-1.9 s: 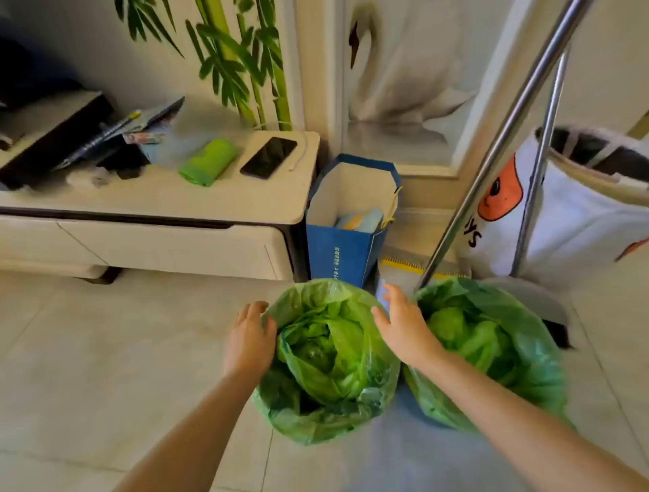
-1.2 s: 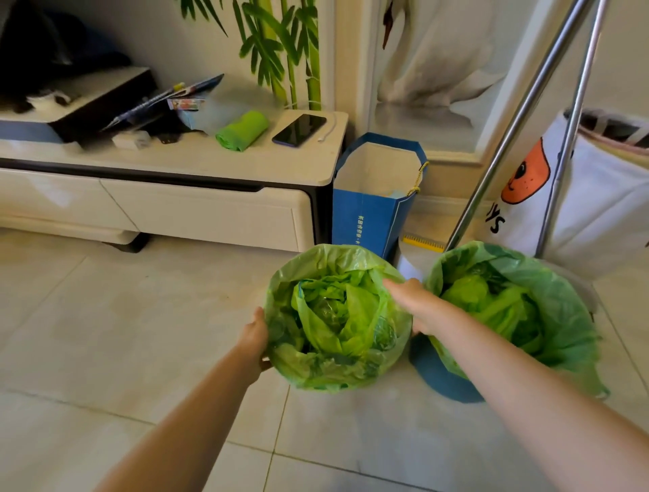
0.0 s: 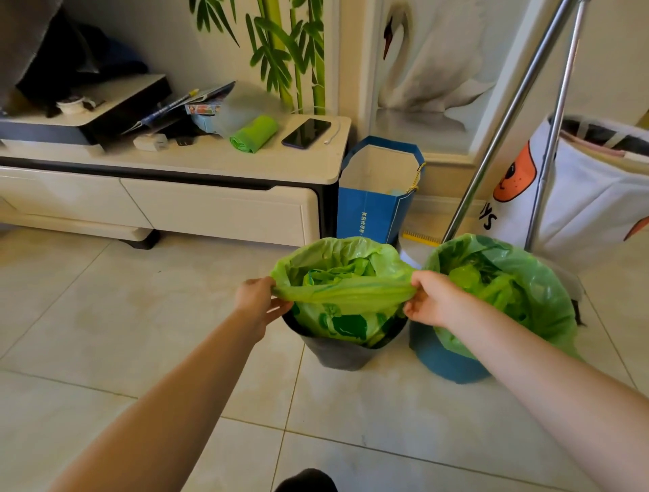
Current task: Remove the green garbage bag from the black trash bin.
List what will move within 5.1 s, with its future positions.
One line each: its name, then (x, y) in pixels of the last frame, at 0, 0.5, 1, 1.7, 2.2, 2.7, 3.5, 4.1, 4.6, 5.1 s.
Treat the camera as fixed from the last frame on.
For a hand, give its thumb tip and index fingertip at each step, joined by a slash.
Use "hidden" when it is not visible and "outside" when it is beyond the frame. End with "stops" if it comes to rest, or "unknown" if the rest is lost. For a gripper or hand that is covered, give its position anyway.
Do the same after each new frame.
green garbage bag with lemon print: (343, 289) (344, 289) (347, 276) (359, 291) (357, 260) (364, 242) outside (335, 384) (316, 363) (321, 396)
left hand: (273, 285)/(278, 284) (285, 261)/(278, 275) (281, 228)/(285, 223) (259, 280)/(266, 276) (272, 195)/(286, 195) (215, 118)/(232, 106) (240, 296)/(251, 302) (227, 296)/(230, 291) (213, 283)/(213, 270) (213, 301)/(210, 292)
right hand: (411, 294)/(410, 285) (400, 247)/(413, 250) (411, 216)/(411, 218) (463, 276)/(456, 278) (460, 182)/(447, 173) (510, 45)/(512, 44) (495, 287)/(497, 306) (443, 314)/(432, 309) (436, 303)/(423, 304) (442, 328)/(438, 334)

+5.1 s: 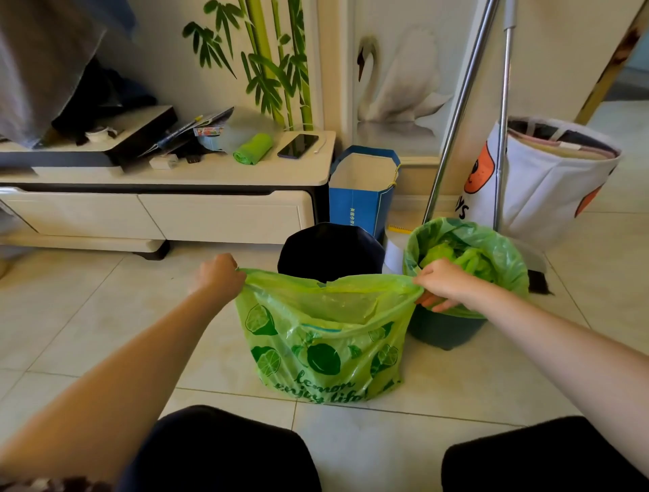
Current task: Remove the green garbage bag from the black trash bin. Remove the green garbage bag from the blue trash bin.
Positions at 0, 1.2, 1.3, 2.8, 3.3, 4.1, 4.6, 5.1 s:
green garbage bag with lemon print: (327, 337) (339, 361) stops
green drawstring garbage bag: (469, 262) (467, 265) (466, 267) (468, 256) (474, 262) (474, 262) (483, 239) (513, 198)
left hand: (237, 273)/(233, 269) (411, 267)/(405, 272) (413, 266)/(408, 271) (409, 228)/(411, 226) (378, 250)/(382, 250) (388, 237)/(388, 236) (407, 204)/(420, 197) (436, 118)/(461, 108)
right hand: (415, 278)/(414, 286) (524, 272)/(528, 284) (527, 272)/(524, 285) (523, 237)/(516, 234) (563, 253)/(556, 252) (533, 254)/(549, 253) (578, 192)/(561, 183) (636, 95)/(631, 83)

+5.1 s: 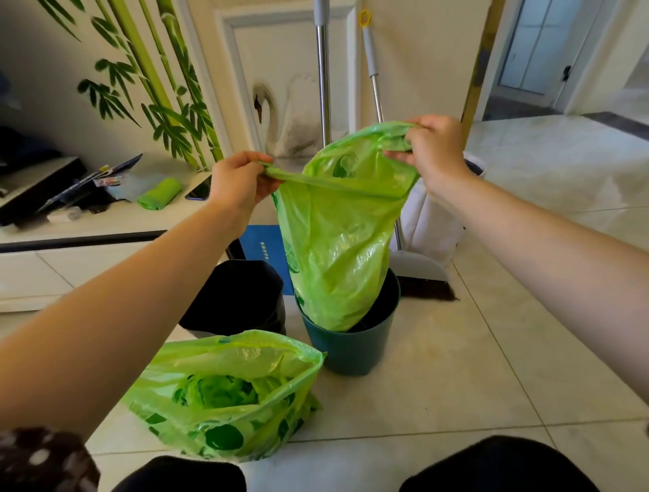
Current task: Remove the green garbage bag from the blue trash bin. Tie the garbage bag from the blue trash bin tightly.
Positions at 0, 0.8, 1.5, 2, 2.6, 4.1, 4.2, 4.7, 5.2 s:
green drawstring garbage bag: (340, 233) (380, 309) (364, 390) (355, 393) (361, 397) (359, 388) (356, 387) (365, 396) (371, 431)
left hand: (258, 172)/(271, 163) (271, 165)/(287, 157) (269, 342)/(278, 346) (286, 362)/(279, 345) (303, 363)/(300, 361) (305, 306)/(306, 312) (307, 305)/(309, 310) (305, 271)/(305, 282) (308, 259)/(312, 267)
right hand: (409, 143)/(396, 137) (481, 108)/(522, 106) (450, 314)/(446, 328) (435, 326)/(428, 331) (413, 364)/(423, 363) (447, 358)/(445, 361) (441, 352)/(440, 359) (425, 300)/(432, 314) (414, 265)/(409, 266)

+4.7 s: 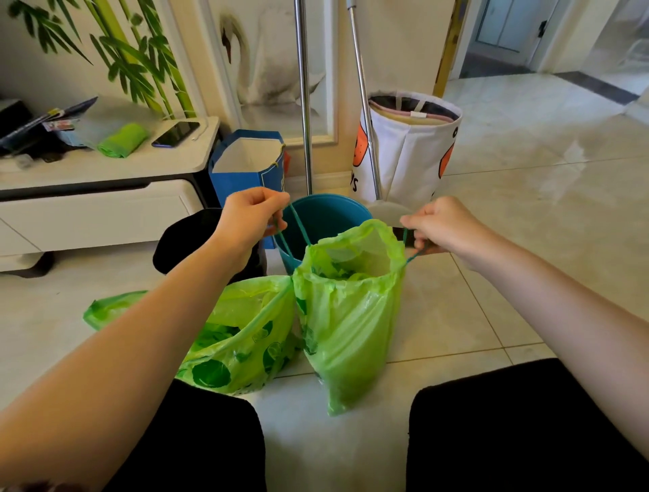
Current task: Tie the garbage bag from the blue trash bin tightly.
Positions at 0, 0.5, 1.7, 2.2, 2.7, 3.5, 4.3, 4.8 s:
green drawstring garbage bag: (349, 309) (355, 329) (336, 342) (351, 347) (329, 345) (320, 344) (315, 347) (316, 351)
left hand: (287, 194)/(288, 207) (290, 171)/(295, 179) (371, 291)/(367, 264) (375, 276)/(357, 279) (348, 280)/(347, 286) (322, 276)/(325, 275) (323, 254)/(315, 275) (341, 287)/(335, 294)
right hand: (404, 221)/(411, 232) (395, 176)/(391, 175) (341, 183)/(330, 179) (351, 161)/(338, 152) (360, 162)/(348, 154) (326, 264)/(325, 254) (333, 236)/(331, 243) (331, 233)/(325, 236)

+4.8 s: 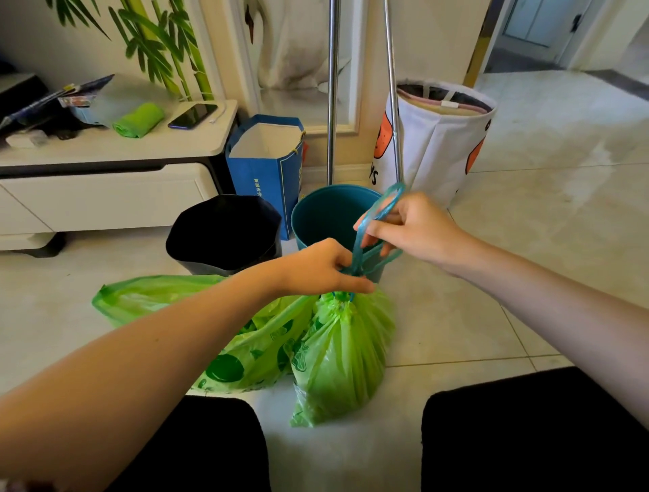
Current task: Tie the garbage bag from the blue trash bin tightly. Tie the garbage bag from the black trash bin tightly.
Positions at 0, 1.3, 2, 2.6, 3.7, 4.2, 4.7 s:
green garbage bag with lemon print: (243, 345) (243, 345) (243, 345) (243, 345) (243, 345) (243, 345) (195, 339)
green drawstring garbage bag: (343, 353) (338, 349) (342, 351) (343, 349) (349, 355) (341, 368) (341, 368)
left hand: (372, 284)/(364, 291) (332, 271)/(333, 263) (343, 261)/(337, 255) (337, 253)/(340, 251) (302, 315)/(299, 318) (249, 305)/(256, 301) (181, 286)/(187, 272)
right hand: (365, 224)/(357, 226) (345, 276)/(349, 279) (349, 268)/(345, 270) (359, 246)/(363, 248) (426, 267)/(422, 270) (361, 258)/(350, 259) (255, 308)/(254, 312)

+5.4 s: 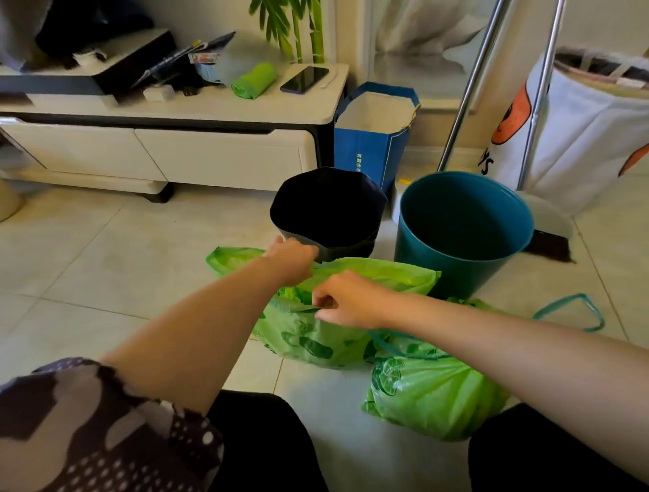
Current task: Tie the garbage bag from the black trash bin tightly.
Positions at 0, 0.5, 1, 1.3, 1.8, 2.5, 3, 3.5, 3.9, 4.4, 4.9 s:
green garbage bag with lemon print: (314, 320) (326, 308) (318, 312) (318, 317) (319, 319) (316, 291) (309, 296) (332, 351) (329, 330) (324, 327) (347, 320)
left hand: (308, 268)/(315, 254) (335, 242)/(339, 240) (321, 244)/(324, 238) (321, 254)/(321, 249) (324, 271)/(326, 262) (277, 168)/(273, 174) (208, 69)/(204, 69) (310, 98)/(306, 93) (309, 108)/(320, 103) (339, 171)/(325, 142) (379, 235)/(383, 211)
right hand: (315, 311)/(317, 314) (343, 308)/(337, 309) (348, 274)/(340, 276) (357, 273)/(347, 253) (356, 266)/(356, 266) (369, 209)/(354, 200) (402, 104)/(382, 95) (361, 121)/(342, 116) (334, 88)/(327, 65) (326, 126)/(309, 117) (335, 82)/(314, 85)

